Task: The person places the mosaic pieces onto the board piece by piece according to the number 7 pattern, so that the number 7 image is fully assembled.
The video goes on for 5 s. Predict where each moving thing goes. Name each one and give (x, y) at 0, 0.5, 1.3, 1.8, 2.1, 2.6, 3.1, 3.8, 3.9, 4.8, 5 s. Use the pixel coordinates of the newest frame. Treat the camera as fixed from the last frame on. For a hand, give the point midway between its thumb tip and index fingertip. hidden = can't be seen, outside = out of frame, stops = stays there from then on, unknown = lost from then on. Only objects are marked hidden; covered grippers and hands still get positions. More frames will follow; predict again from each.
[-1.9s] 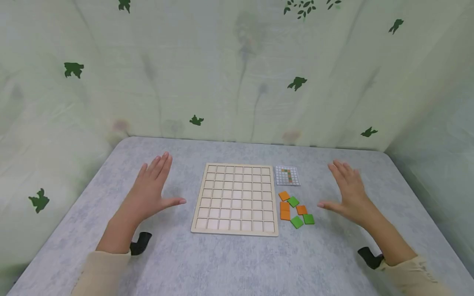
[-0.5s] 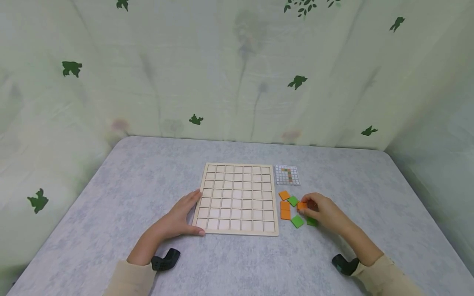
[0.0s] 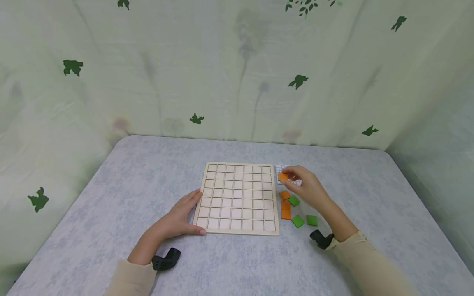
orange square tile: (282, 177) (241, 162) (230, 175) stops
green square tile: (294, 201) (294, 201) (294, 201) (294, 201) (294, 201) (294, 201) (295, 202) (281, 182) (275, 178) (241, 176) (240, 176)
right hand: (274, 178) (233, 163) (223, 175) (225, 170) (243, 164) (278, 188) (287, 202) (274, 183) (268, 180) (234, 175) (233, 176)

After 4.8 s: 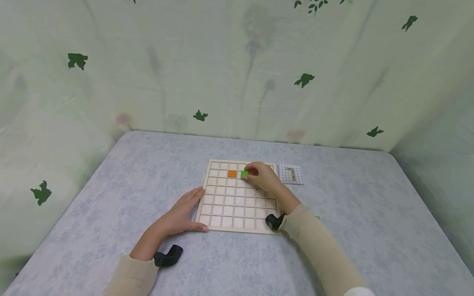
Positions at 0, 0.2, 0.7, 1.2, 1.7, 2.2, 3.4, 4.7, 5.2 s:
orange square tile: (288, 194) (288, 194) (288, 194) (288, 194) (287, 194) (287, 193) (251, 174) stops
right hand: (236, 173) (236, 174) (234, 174) (257, 171) (279, 190) (278, 192) (244, 173) (280, 180) (289, 217)

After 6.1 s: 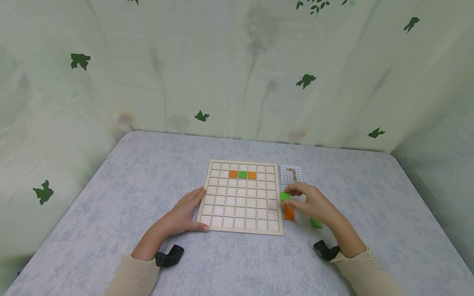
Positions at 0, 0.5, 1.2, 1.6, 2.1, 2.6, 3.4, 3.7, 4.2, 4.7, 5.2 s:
green square tile: (285, 197) (258, 183) (253, 184) stops
orange square tile: (290, 215) (290, 215) (290, 215) (290, 215) (290, 215) (290, 215) (289, 215) (278, 204) (255, 191) (251, 192) (252, 193)
right hand: (277, 197) (251, 182) (245, 182) (245, 182) (265, 184) (278, 212) (279, 214) (269, 205) (247, 190) (244, 192) (249, 186)

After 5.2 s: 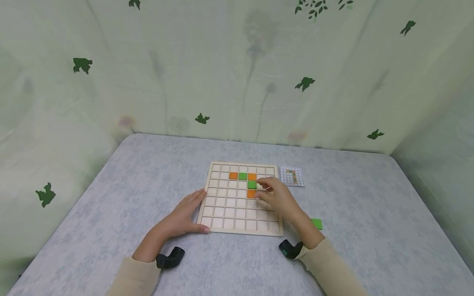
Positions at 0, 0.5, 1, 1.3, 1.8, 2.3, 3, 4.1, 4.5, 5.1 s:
green square tile: (317, 224) (317, 224) (317, 224) (316, 224) (303, 209) (267, 195) (251, 203) stops
right hand: (249, 188) (280, 196) (301, 217) (307, 224) (294, 210) (259, 196) (244, 204) (277, 204) (281, 208) unknown

